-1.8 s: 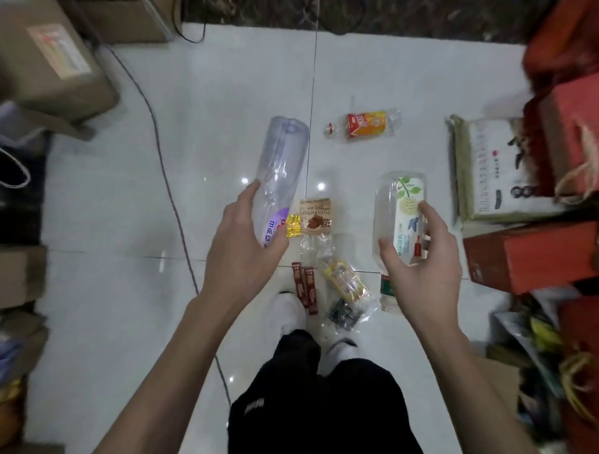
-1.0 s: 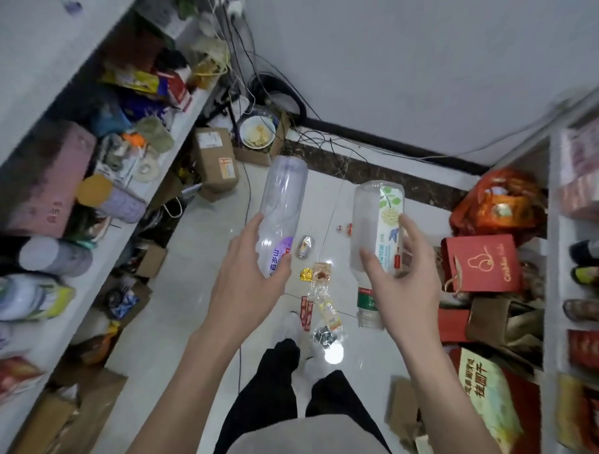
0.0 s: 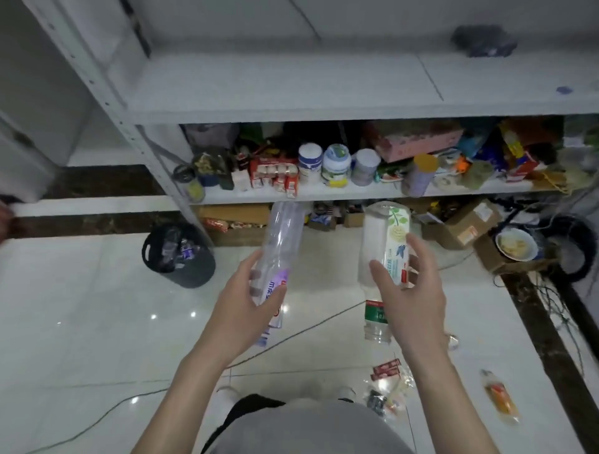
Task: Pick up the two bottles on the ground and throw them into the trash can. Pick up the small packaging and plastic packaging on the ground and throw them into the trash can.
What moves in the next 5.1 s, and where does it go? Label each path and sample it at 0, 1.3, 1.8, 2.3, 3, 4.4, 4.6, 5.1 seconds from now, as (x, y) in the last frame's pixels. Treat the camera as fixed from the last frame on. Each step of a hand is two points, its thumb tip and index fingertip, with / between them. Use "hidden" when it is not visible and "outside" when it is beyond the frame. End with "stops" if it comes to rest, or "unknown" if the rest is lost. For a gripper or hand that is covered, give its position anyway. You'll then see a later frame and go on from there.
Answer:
clear bottle with purple label: (279, 260) (149, 272) (174, 259) (182, 246) stops
clear bottle with white and green label: (385, 262) (200, 219) (208, 242) (175, 258) (175, 258) (175, 258) hidden hidden
left hand: (285, 281)/(265, 247) (69, 212)/(56, 215) (96, 214)/(92, 216) (80, 216)/(80, 217) (32, 163)/(36, 161) (230, 337)/(255, 313) (301, 325)/(317, 308) (428, 332)/(432, 320)
right hand: (375, 259)/(408, 231) (111, 178)/(127, 158) (132, 206)/(148, 191) (130, 200)/(144, 191) (79, 165)/(94, 155) outside (324, 447)/outside (447, 430)/outside

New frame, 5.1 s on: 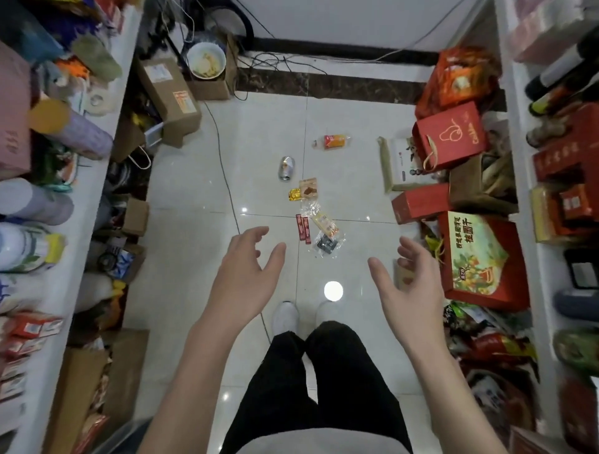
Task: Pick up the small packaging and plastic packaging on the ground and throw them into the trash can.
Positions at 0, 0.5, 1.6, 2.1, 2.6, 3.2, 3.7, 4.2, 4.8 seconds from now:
red coffee stick sachet: (300, 227) (300, 227) (300, 227) (302, 221) (293, 211) (286, 154) (259, 146) (159, 389) outside
clear wrapper with yellow label: (325, 225) (325, 225) (325, 225) (323, 221) (333, 214) (344, 155) (339, 120) (234, 246) outside
left hand: (280, 239)/(266, 222) (326, 165)/(313, 159) (302, 217)/(293, 212) (304, 222)/(299, 214) (297, 211)/(291, 203) (290, 156)/(284, 141) (269, 146)/(245, 122) (171, 376)/(115, 379) outside
right hand: (374, 258)/(401, 235) (380, 174)/(396, 162) (320, 215)/(328, 206) (317, 226)/(327, 212) (326, 219)/(338, 205) (331, 159)/(353, 130) (332, 132)/(348, 73) (235, 291)/(207, 207) outside

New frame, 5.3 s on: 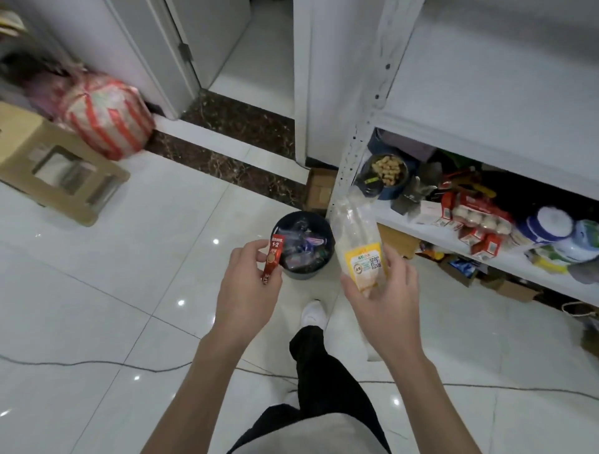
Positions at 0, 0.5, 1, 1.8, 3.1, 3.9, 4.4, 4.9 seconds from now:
red coffee stick sachet: (271, 262) (272, 212) (279, 216) (280, 190) hidden hidden hidden hidden
clear wrapper with yellow label: (364, 264) (330, 238) (319, 250) (306, 246) stops
left hand: (279, 262)/(268, 238) (275, 214)/(268, 202) (280, 216)/(275, 210) (277, 173)/(274, 169) outside outside outside outside
right hand: (344, 277)/(382, 241) (304, 222)/(329, 214) (301, 227)/(317, 228) (308, 186)/(321, 184) outside outside outside outside

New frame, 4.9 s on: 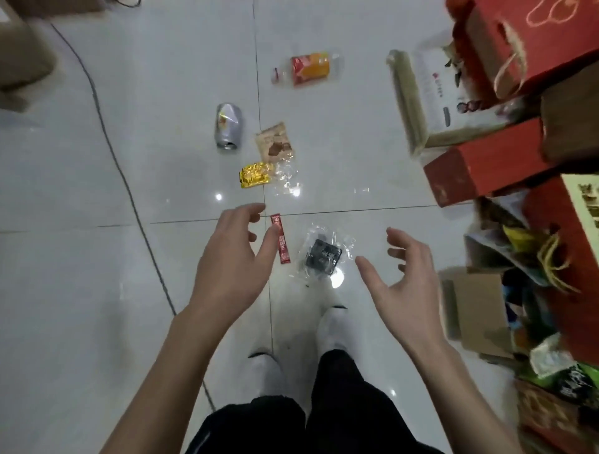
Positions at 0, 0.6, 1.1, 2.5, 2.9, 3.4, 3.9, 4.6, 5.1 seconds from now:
clear wrapper with dark green label: (323, 256) (323, 256) (313, 263) hidden hidden hidden hidden hidden hidden
left hand: (275, 222)/(262, 197) (291, 238)/(277, 225) (283, 243)/(281, 220) unknown
right hand: (359, 261)/(386, 230) (320, 249)/(336, 230) (311, 255)/(331, 231) unknown

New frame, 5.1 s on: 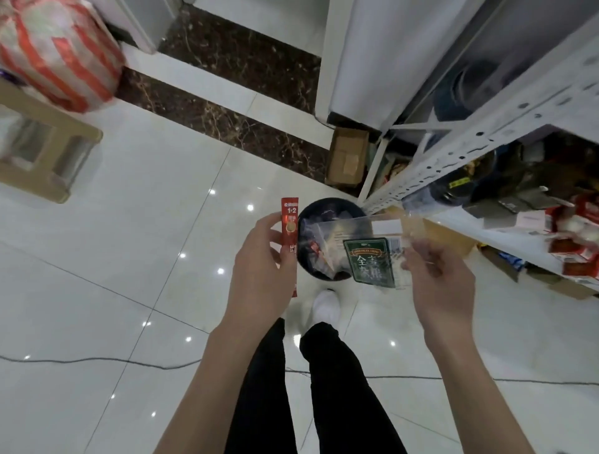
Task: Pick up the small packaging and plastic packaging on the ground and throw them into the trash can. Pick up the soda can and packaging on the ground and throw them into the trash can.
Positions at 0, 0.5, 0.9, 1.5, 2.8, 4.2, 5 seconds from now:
red coffee stick sachet: (290, 245) (305, 230) (327, 224) (359, 209) hidden hidden hidden
clear wrapper with dark green label: (369, 259) (332, 244) (332, 244) (332, 244) hidden hidden hidden
left hand: (290, 240)/(286, 212) (305, 230)/(307, 216) (323, 231)/(324, 220) (336, 192)/(337, 173) unknown
right hand: (409, 246)/(411, 242) (348, 240)/(359, 231) (372, 252)/(379, 244) (408, 220)/(423, 207) unknown

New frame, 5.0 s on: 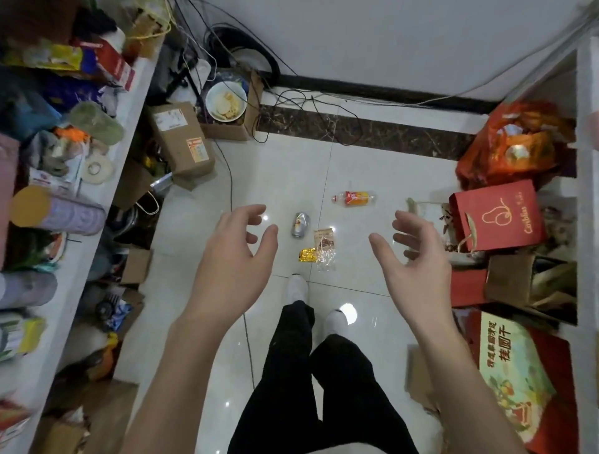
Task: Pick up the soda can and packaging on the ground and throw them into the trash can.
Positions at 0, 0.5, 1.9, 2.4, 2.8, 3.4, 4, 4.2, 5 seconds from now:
silver soda can: (299, 225) (299, 225) (300, 222) (298, 216) (277, 195) (168, 207) outside outside outside
tan chocolate snack wrapper: (324, 241) (324, 241) (323, 240) (328, 232) (330, 209) (328, 169) outside outside hidden
left hand: (272, 222)/(266, 201) (292, 210)/(291, 201) (304, 231)/(298, 218) (302, 227)/(295, 213) (283, 211)/(269, 188) (190, 256)/(116, 203) outside unknown
right hand: (374, 234)/(394, 213) (339, 226)/(349, 216) (312, 245)/(329, 237) (322, 239)/(334, 230) (319, 222)/(339, 204) (296, 225)/(346, 151) outside outside unknown

